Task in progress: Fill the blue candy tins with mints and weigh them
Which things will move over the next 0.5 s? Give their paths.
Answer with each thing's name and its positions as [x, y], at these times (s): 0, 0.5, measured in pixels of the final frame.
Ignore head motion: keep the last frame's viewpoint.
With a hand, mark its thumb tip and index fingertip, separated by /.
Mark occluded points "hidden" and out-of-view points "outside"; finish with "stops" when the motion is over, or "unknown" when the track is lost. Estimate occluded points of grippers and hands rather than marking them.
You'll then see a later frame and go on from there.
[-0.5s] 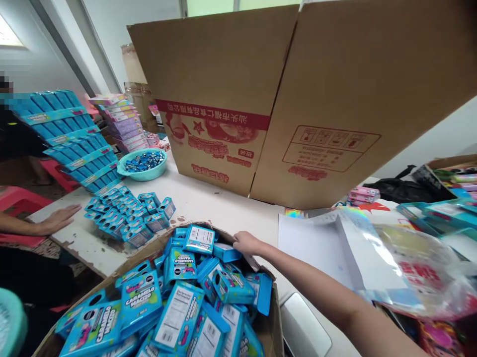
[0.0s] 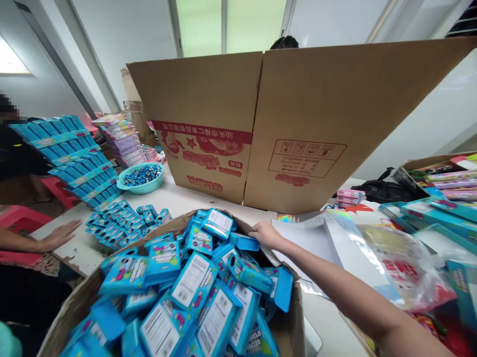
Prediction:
open cardboard box of blue candy tins: [183, 296] [239, 257]
right hand: [251, 233]/[254, 238] [301, 232]/[303, 240]

